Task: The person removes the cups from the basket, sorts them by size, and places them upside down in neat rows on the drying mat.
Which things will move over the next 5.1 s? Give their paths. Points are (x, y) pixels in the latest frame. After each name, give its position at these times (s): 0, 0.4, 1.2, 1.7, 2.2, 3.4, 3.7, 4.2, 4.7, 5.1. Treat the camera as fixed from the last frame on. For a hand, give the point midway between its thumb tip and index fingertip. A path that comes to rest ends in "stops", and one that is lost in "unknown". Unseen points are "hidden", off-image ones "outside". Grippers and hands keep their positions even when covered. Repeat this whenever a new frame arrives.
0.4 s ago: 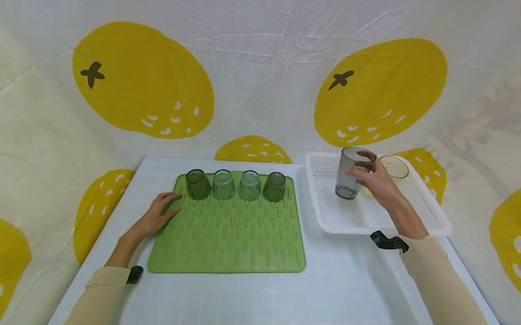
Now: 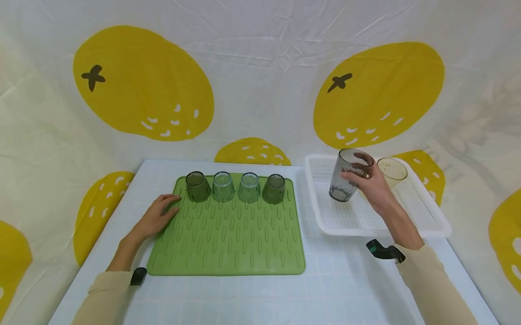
tall gray glass: (349, 174) (347, 173) (334, 170) (316, 173) (298, 180) (266, 192) (266, 190) (259, 190) (263, 194) (265, 193)
left hand: (176, 204) (174, 201) (194, 189) (214, 186) (237, 185) (271, 190) (271, 187) (258, 184) (248, 187) (246, 191)
right hand: (349, 164) (347, 165) (333, 163) (315, 167) (296, 175) (267, 195) (261, 196) (259, 205) (271, 200) (276, 193)

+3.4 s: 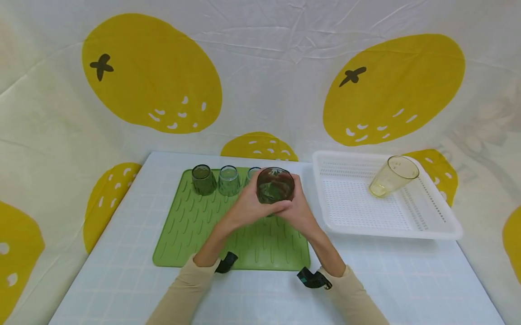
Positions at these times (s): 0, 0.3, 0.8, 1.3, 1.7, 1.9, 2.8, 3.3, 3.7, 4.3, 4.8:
tall gray glass: (275, 189) (274, 187) (266, 187) (269, 191) (271, 190) (271, 190) (268, 191) (263, 188) (252, 190) (236, 198) (226, 209)
left hand: (279, 186) (279, 183) (266, 180) (255, 183) (253, 187) (252, 190) (253, 203) (228, 195) (209, 193) (185, 191) (181, 192)
right hand: (274, 191) (268, 192) (266, 202) (278, 196) (284, 190) (284, 188) (271, 179) (261, 178) (247, 179) (229, 190) (218, 202)

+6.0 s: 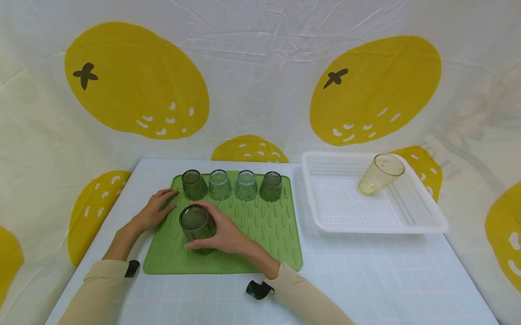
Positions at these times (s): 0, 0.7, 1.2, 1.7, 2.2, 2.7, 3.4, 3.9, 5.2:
right hand: (187, 226) (197, 221) (220, 212) (250, 200) (280, 185) (320, 168) (368, 151) (389, 155) (388, 168)

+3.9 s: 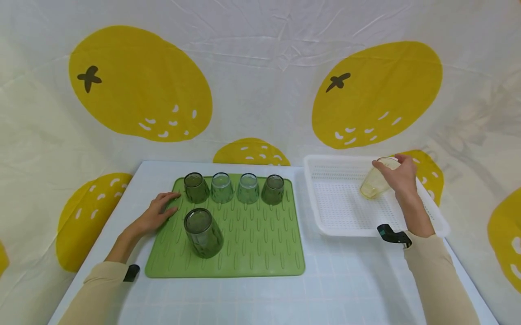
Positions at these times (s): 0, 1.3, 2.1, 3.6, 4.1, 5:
tall yellow glass: (380, 178) (381, 178) (380, 175) (361, 176) (349, 177) (315, 180)
left hand: (174, 203) (175, 203) (175, 202) (189, 178) (208, 176) (260, 188)
right hand: (390, 158) (390, 171) (386, 164) (361, 169) (348, 173) (311, 180)

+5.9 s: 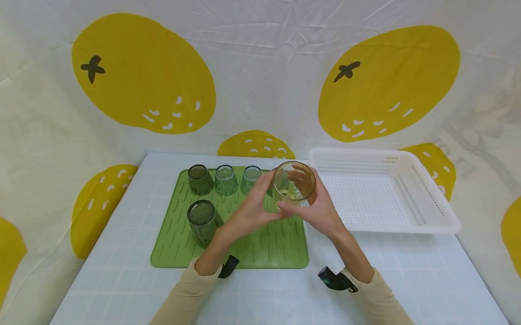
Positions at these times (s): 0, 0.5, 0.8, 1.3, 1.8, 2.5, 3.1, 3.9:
tall yellow glass: (292, 186) (286, 188) (279, 188) (278, 189) (284, 192) (284, 193) (279, 193) (275, 204)
left hand: (287, 192) (286, 195) (285, 188) (269, 179) (267, 186) (268, 199) (271, 203) (269, 213)
right hand: (286, 186) (283, 188) (280, 199) (284, 205) (297, 197) (298, 186) (290, 182) (276, 198)

